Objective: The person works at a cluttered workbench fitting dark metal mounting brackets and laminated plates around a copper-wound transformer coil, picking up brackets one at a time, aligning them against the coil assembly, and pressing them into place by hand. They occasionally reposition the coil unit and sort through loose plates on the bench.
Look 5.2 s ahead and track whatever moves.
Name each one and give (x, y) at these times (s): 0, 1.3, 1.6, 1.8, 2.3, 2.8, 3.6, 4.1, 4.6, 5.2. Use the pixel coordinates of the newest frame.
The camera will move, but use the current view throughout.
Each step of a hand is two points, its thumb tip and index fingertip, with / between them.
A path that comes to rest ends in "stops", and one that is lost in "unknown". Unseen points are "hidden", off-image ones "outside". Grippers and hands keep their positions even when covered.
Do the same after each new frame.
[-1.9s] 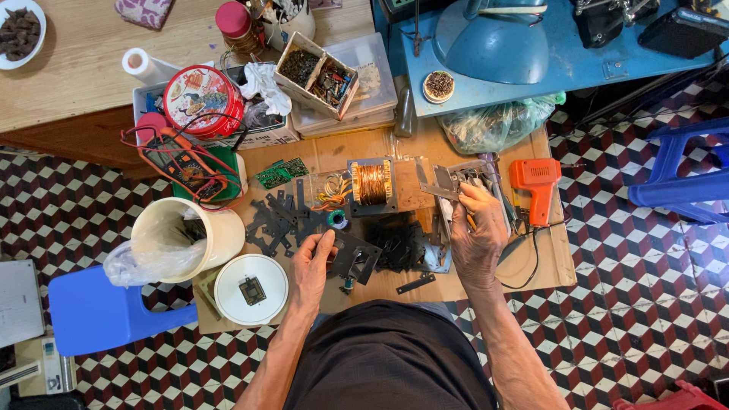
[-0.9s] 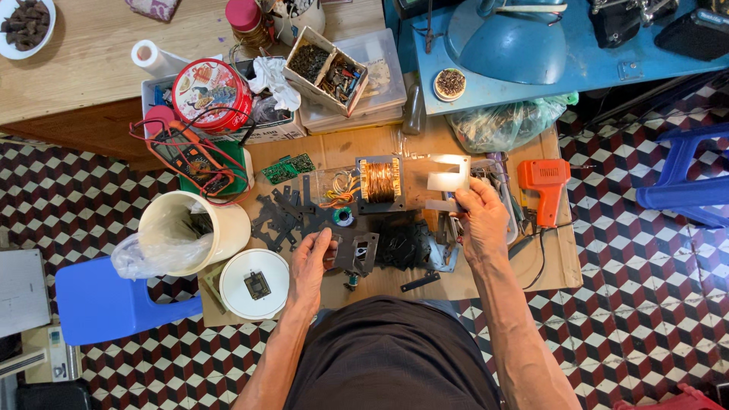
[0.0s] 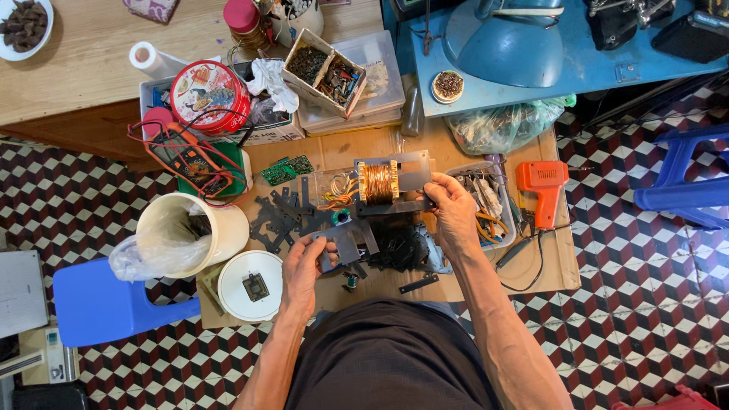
E-shaped metal plate: (351, 243) (348, 179) (349, 179) (344, 179) (328, 182) (277, 212) (318, 180) (343, 176) (347, 176) (355, 177)
left hand: (320, 239)/(325, 235) (339, 200)/(337, 191) (340, 201)/(340, 194) (333, 199)/(337, 195) (314, 204)/(318, 198) (270, 206)/(267, 195) (300, 174)/(293, 154) (327, 169)/(326, 152) (334, 171)/(329, 155) (350, 184)/(337, 157)
right hand: (429, 186)/(427, 178) (404, 184)/(405, 176) stops

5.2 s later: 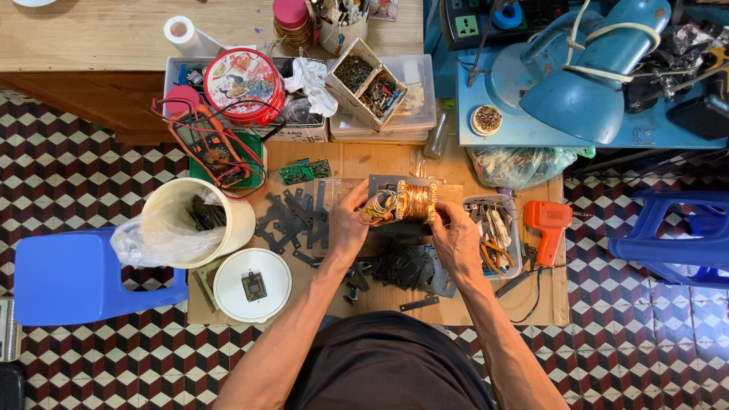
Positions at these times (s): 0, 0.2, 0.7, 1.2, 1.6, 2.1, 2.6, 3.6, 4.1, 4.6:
copper-wound transformer coil: (416, 202) (416, 203) (415, 204) (393, 219) (381, 224) (388, 225) (383, 221) (386, 222) stops
left hand: (380, 203)/(368, 175) (382, 211)/(365, 182) (387, 213)/(369, 188) (364, 227)/(356, 201) (355, 228)/(353, 215) (358, 234)/(355, 223) (357, 225)/(354, 219) (358, 229)/(358, 220) (370, 234)/(369, 222) (370, 235)/(363, 223)
right hand: (435, 212)/(433, 204) (433, 214)/(434, 205) (432, 215)/(435, 206) (425, 235)/(429, 227) (415, 242)/(422, 236) (421, 247)/(424, 234) (418, 247)/(423, 235) (417, 245)/(420, 236) (419, 243)/(422, 231) (421, 253)/(427, 234)

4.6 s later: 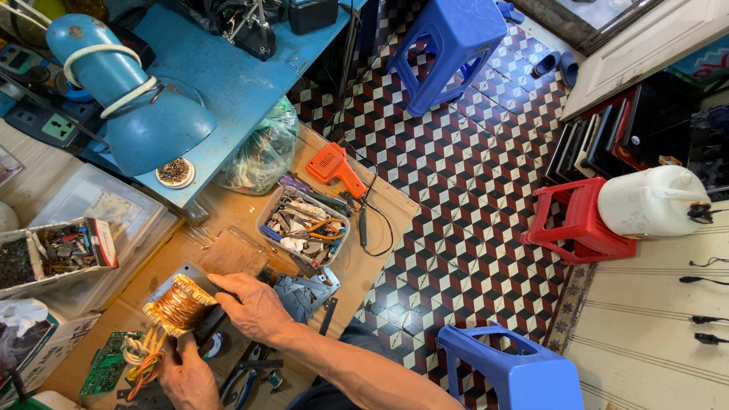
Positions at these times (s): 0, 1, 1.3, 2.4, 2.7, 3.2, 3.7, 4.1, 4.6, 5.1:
copper-wound transformer coil: (180, 304) (177, 311) (164, 319) (161, 318) (161, 315) (160, 315) (169, 310) (174, 305) (177, 303) (181, 300)
E-shaped metal plate: hidden hidden hidden (285, 296) (288, 294) (291, 298) (288, 306) (285, 317) (277, 313) (278, 303)
left hand: (181, 327)/(174, 321) (174, 332)/(171, 323) (174, 326)/(169, 314) (175, 318)/(167, 308) (173, 318)/(165, 308) (173, 319)/(164, 309) (177, 324)/(167, 314) (175, 328)/(164, 318) (175, 325)/(167, 313) (193, 333)/(177, 320)
right hand: (216, 297)/(209, 277) (290, 319)/(292, 300) (295, 327)/(291, 295) (299, 295)/(296, 285) (304, 291)/(299, 277) (306, 285)/(307, 280) (308, 280)/(308, 267) (310, 290)/(309, 276) (303, 306)/(309, 275) (305, 300)/(308, 275)

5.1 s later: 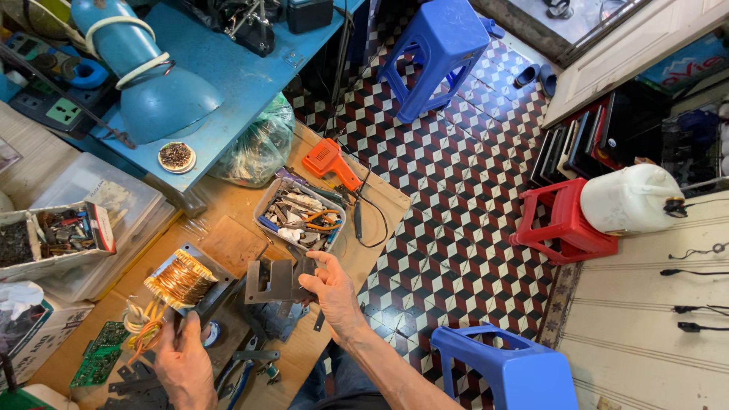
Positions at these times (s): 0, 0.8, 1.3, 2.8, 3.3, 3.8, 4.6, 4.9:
copper-wound transformer coil: (181, 280) (174, 264) stops
E-shaped metal plate: (278, 281) (296, 276) (309, 270) (316, 272) (317, 273) (314, 275) (290, 273) (264, 263)
narrow dark metal strip: hidden hidden hidden (291, 316) (290, 314) (290, 329) (275, 305) (257, 294)
left hand: (192, 314)/(175, 303) (266, 299)/(279, 287) (289, 284)/(296, 274) (292, 321)/(279, 299) (277, 307)/(285, 300) (273, 309)/(275, 299) (265, 284)/(265, 280) (239, 285)/(238, 279)
right hand: (304, 277)/(306, 256) (318, 264)/(311, 243) (328, 264)/(319, 249) (338, 270)/(338, 252) (339, 272)/(334, 256) (337, 271)/(331, 253) (306, 250)/(296, 240) (288, 241)/(279, 248)

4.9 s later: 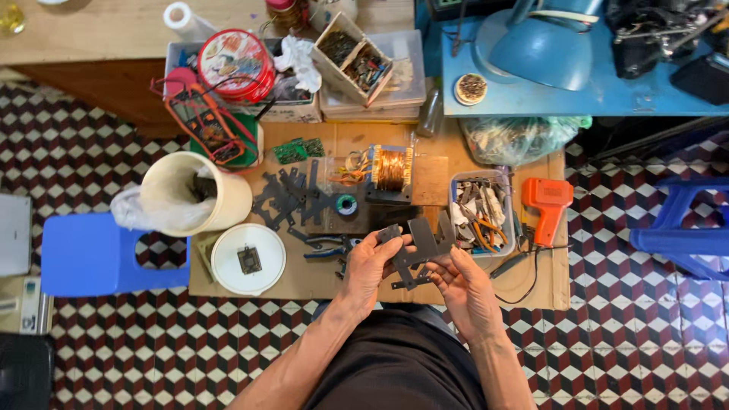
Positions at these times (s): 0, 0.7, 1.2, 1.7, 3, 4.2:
E-shaped metal plate: (425, 244) (485, 242) (486, 268) (488, 276) (416, 256) (453, 200)
narrow dark metal strip: (398, 257) (326, 247) hidden hidden hidden hidden
E-shaped metal plate: hidden hidden hidden (387, 223) (387, 250) (332, 172)
left hand: (397, 240)/(399, 232) (304, 224)/(311, 223) (390, 253)/(383, 239) (395, 242)/(388, 229) (368, 263)/(377, 263) (324, 175)/(335, 178)
right hand: (458, 252)/(445, 247) (501, 246)/(498, 246) (504, 271)/(502, 277) (506, 282)/(503, 289) (426, 253)/(418, 256) (456, 212)/(485, 170)

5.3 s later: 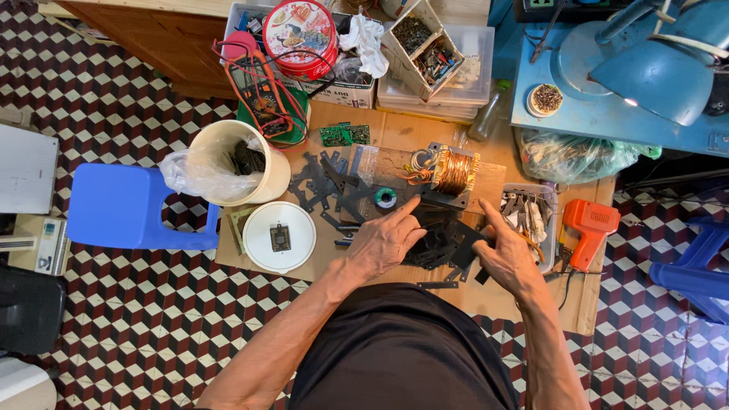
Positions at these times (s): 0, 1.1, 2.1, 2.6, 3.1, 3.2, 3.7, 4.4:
E-shaped metal plate: (467, 246) (469, 238) (485, 181) hidden hidden hidden hidden hidden
E-shaped metal plate: (367, 207) hidden (363, 200) (382, 170) (417, 164) (418, 162) stops
left hand: (422, 235)/(408, 231) (454, 239)/(442, 233) (354, 208)/(361, 210) (372, 182)/(377, 181) (405, 161)/(404, 161) (407, 159)/(407, 160) stops
right hand: (481, 244)/(488, 200) (479, 242)/(479, 203) (497, 187)/(499, 178) (476, 187)/(472, 178) (476, 189)/(479, 170) (474, 190)/(478, 169) stops

